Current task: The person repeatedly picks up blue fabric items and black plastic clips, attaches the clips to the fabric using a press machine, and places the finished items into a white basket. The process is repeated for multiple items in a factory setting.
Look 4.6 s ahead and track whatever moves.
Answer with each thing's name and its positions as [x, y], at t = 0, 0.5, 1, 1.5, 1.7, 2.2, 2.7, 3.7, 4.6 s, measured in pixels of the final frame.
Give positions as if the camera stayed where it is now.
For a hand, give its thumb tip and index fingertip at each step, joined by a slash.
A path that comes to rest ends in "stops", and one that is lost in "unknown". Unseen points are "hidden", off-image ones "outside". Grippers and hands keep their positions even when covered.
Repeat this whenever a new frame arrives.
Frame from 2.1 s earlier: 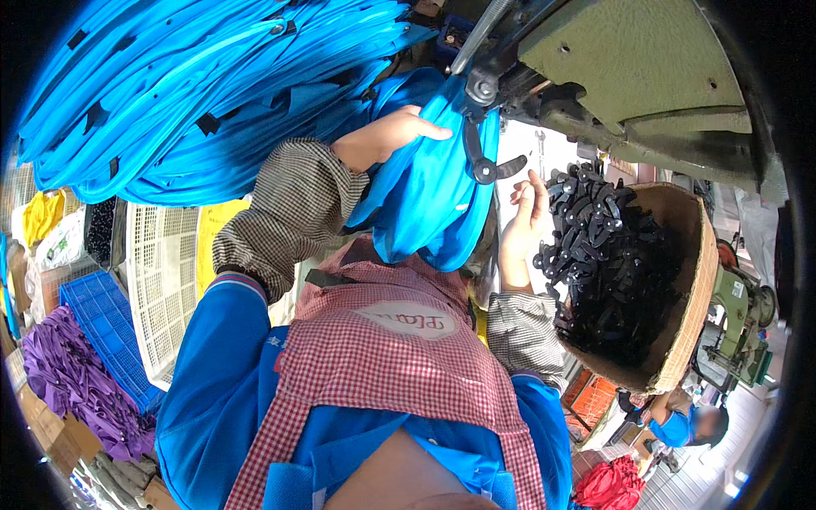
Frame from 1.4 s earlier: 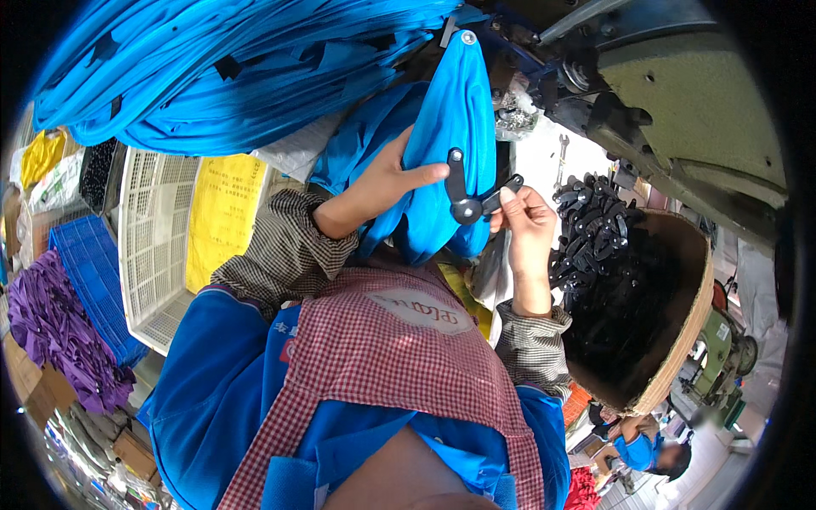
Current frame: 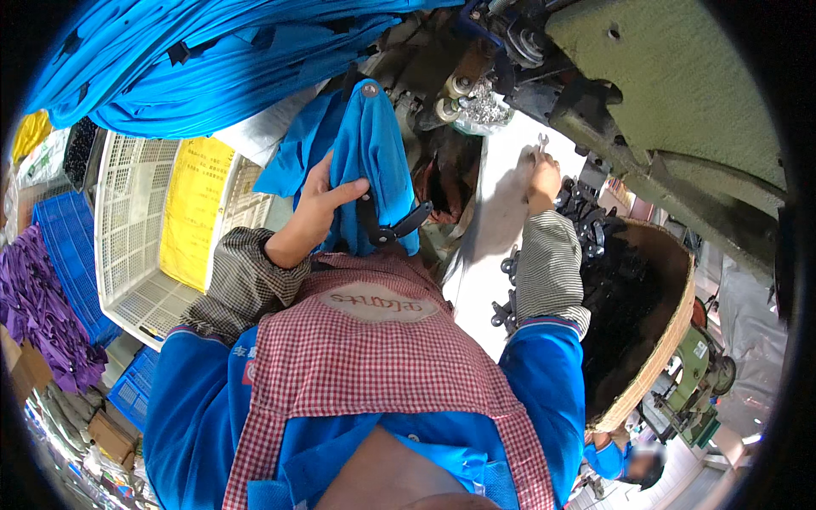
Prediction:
blue fabric cover: [367, 163] [361, 151] [360, 149] [355, 146] [356, 147] [352, 150] [353, 148] [355, 160] [253, 265]
black hinged plastic clip: [383, 236] [382, 227] [375, 226] [373, 223] [374, 223] [370, 223] [369, 221] [379, 229] hidden
small yellow-handled tool: [537, 158] [463, 138] [449, 136] [449, 134] [446, 136] [444, 139] [445, 135] [457, 110] hidden
left hand: [365, 181]/[367, 146] [358, 173]/[364, 141] [353, 168]/[360, 136] [348, 165]/[356, 133] [349, 167]/[359, 135] [343, 165]/[352, 137] [340, 165]/[352, 139] [346, 173]/[358, 146] [135, 242]/[154, 204]
right hand: [535, 160]/[538, 149] [468, 126]/[466, 122] [453, 125]/[453, 123] [454, 124]/[454, 124] [454, 123]/[452, 122] [453, 125]/[453, 119] [454, 124]/[453, 118] [463, 112]/[448, 126] [436, 217]/[433, 219]

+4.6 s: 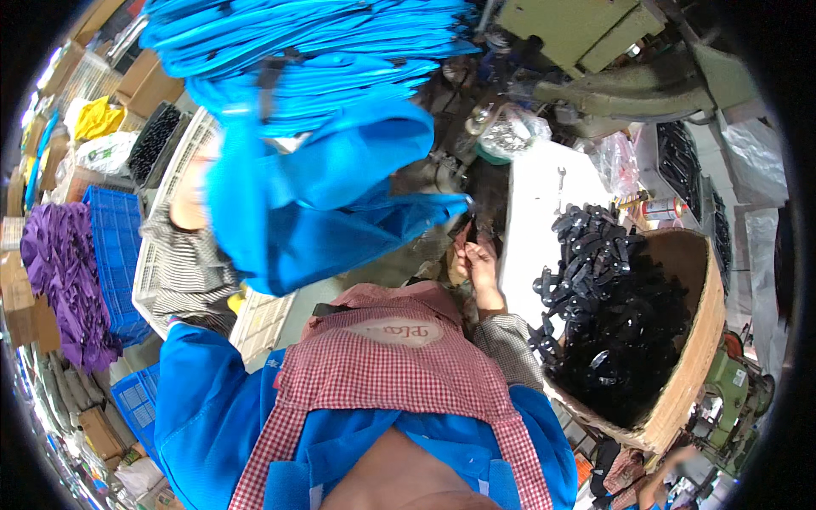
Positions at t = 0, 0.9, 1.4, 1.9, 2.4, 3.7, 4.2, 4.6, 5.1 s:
blue fabric cover: [312, 198] [112, 428] [116, 399] [152, 360] [137, 322] [348, 218] [415, 196] [437, 154] [439, 126]
black hinged plastic clip: hidden hidden [123, 442] hidden hidden [344, 260] [408, 242] [443, 196] [435, 179]
left hand: [227, 148]/[254, 126] [53, 408]/[61, 418] [46, 378]/[59, 380] [98, 364]/[77, 325] [97, 336]/[58, 339] [351, 218]/[359, 201] [423, 188]/[425, 171] [450, 142]/[444, 130] [454, 131]/[452, 122]

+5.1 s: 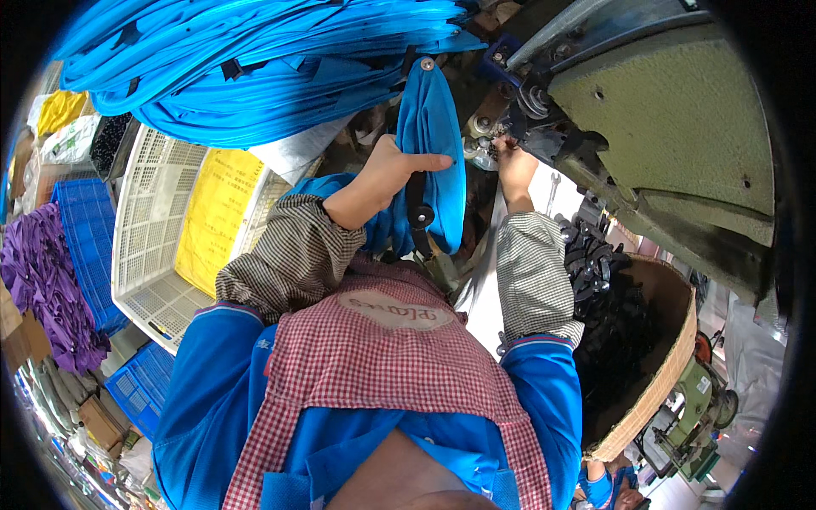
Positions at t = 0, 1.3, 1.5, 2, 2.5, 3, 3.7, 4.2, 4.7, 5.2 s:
blue fabric cover: [431, 150] [463, 144] [463, 144] [459, 170] [455, 162] [453, 154] [445, 176] [432, 176] [383, 190] [316, 258]
black hinged plastic clip: [421, 215] [455, 187] [456, 181] [450, 194] [492, 177] [465, 191] [461, 186] [444, 199] [405, 222] [364, 232]
left hand: [448, 162]/[446, 144] [486, 134]/[486, 117] [481, 131]/[482, 113] [475, 135]/[476, 131] [477, 134]/[467, 128] [456, 149]/[451, 133] [460, 144]/[463, 134] [427, 145]/[438, 131] [363, 186]/[375, 162] [274, 235]/[284, 216]
right hand: [500, 138]/[505, 136] [486, 147]/[481, 146] [485, 144]/[479, 144] [481, 148]/[473, 146] [504, 195]/[500, 201] [486, 160]/[489, 190] [496, 203]/[479, 223] [467, 216]/[460, 212] [412, 245]/[404, 221] [373, 248]/[383, 225]

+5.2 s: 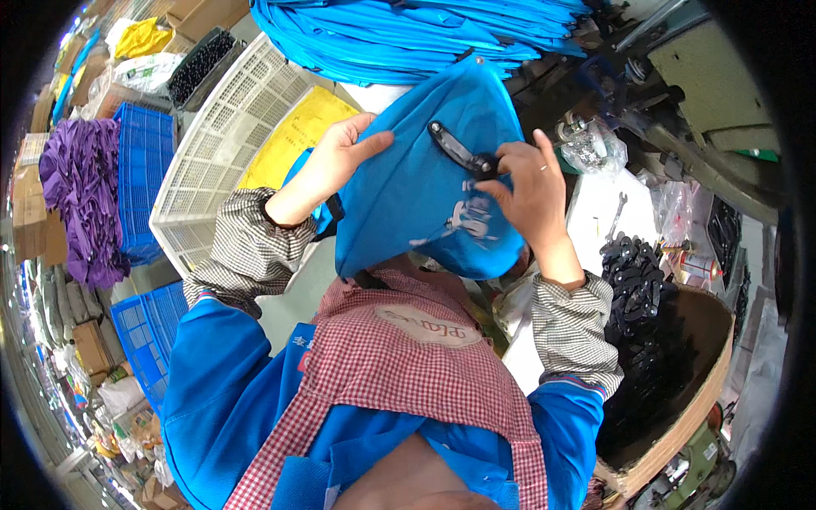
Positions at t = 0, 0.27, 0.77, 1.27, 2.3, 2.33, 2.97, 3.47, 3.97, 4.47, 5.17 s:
blue fabric cover: [427, 178] [417, 180] [413, 184] [410, 191] [367, 235] [366, 240] [420, 230] [470, 152] [414, 135] [272, 137] [217, 152]
black hinged plastic clip: [482, 164] [456, 180] [456, 180] [461, 172] [369, 257] [368, 261] [447, 279] [500, 215] [414, 83] [181, 134] [196, 141]
left hand: [395, 141]/[405, 133] [378, 160]/[382, 134] [356, 174]/[372, 139] [346, 212]/[376, 179] [277, 237]/[299, 221] [276, 242]/[297, 225] [346, 215]/[370, 204] [392, 115]/[434, 107] [287, 49]/[271, 7] [228, 227]/[214, 181] [175, 162]/[162, 146]
right hand: [483, 186]/[500, 164] [458, 199]/[467, 154] [448, 202]/[477, 170] [468, 202]/[507, 159] [363, 266]/[401, 244] [362, 270]/[397, 251] [432, 295]/[498, 283] [463, 334]/[506, 338] [394, 212]/[395, 209] [207, 237]/[210, 208] [104, 358]/[134, 331]

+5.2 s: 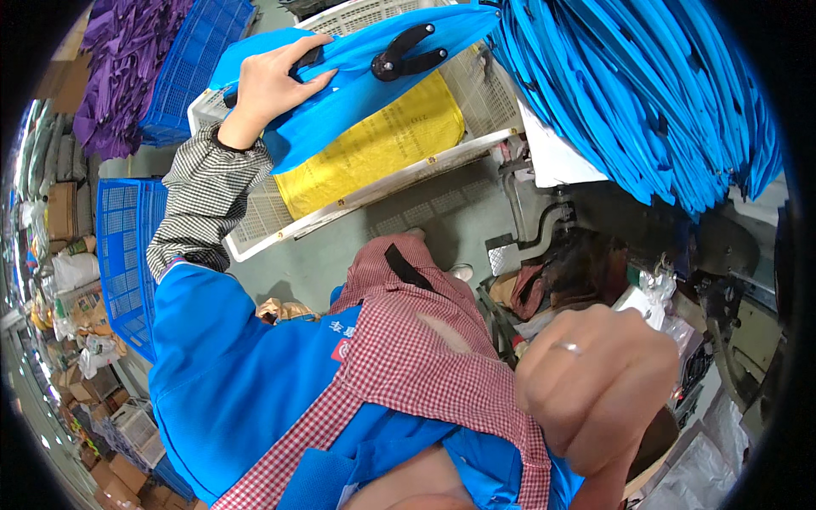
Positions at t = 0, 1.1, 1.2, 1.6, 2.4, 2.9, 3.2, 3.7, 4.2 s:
blue fabric cover: [351, 79] [401, 136] stops
small yellow-handled tool: hidden hidden hidden hidden hidden [592, 336] [619, 326] hidden hidden
white plastic basket: [363, 140] [348, 121] [346, 124] [351, 136] [345, 147] [370, 139] [381, 142] stops
left hand: [334, 68]/[335, 37] [400, 185]/[400, 169] [391, 183]/[391, 175] [368, 203]/[367, 201] [332, 228]/[335, 222] [374, 222]/[373, 203] [454, 234]/[457, 222] [486, 229]/[492, 217] [503, 227]/[509, 215]
right hand: outside/[576, 463] [577, 454]/[575, 412] [574, 450]/[575, 405] [604, 432]/[598, 374] [554, 267]/[550, 287] [593, 337]/[593, 337] [630, 331]/[631, 328] [621, 355]/[623, 344] [627, 353]/[633, 352]

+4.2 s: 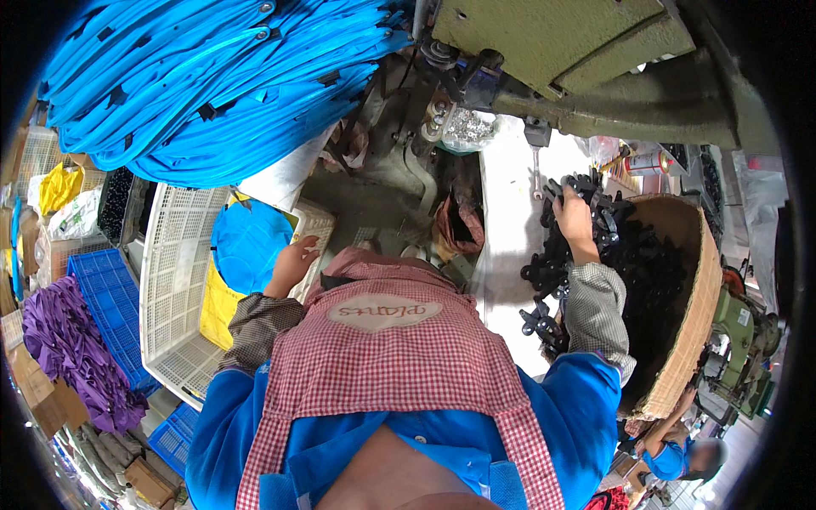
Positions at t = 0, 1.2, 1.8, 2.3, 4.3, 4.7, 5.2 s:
black hinged plastic clip: [558, 191] [483, 132] [476, 123] [475, 139] [470, 107] [477, 106] [468, 146]
blue fabric cover: hidden hidden hidden hidden hidden [206, 310] [351, 289]
right hand: [557, 200]/[563, 191] [475, 128]/[482, 115] [473, 129]/[476, 108] [470, 140]/[475, 123] [467, 117]/[473, 109] [464, 104]/[472, 109] [454, 123]/[453, 124]

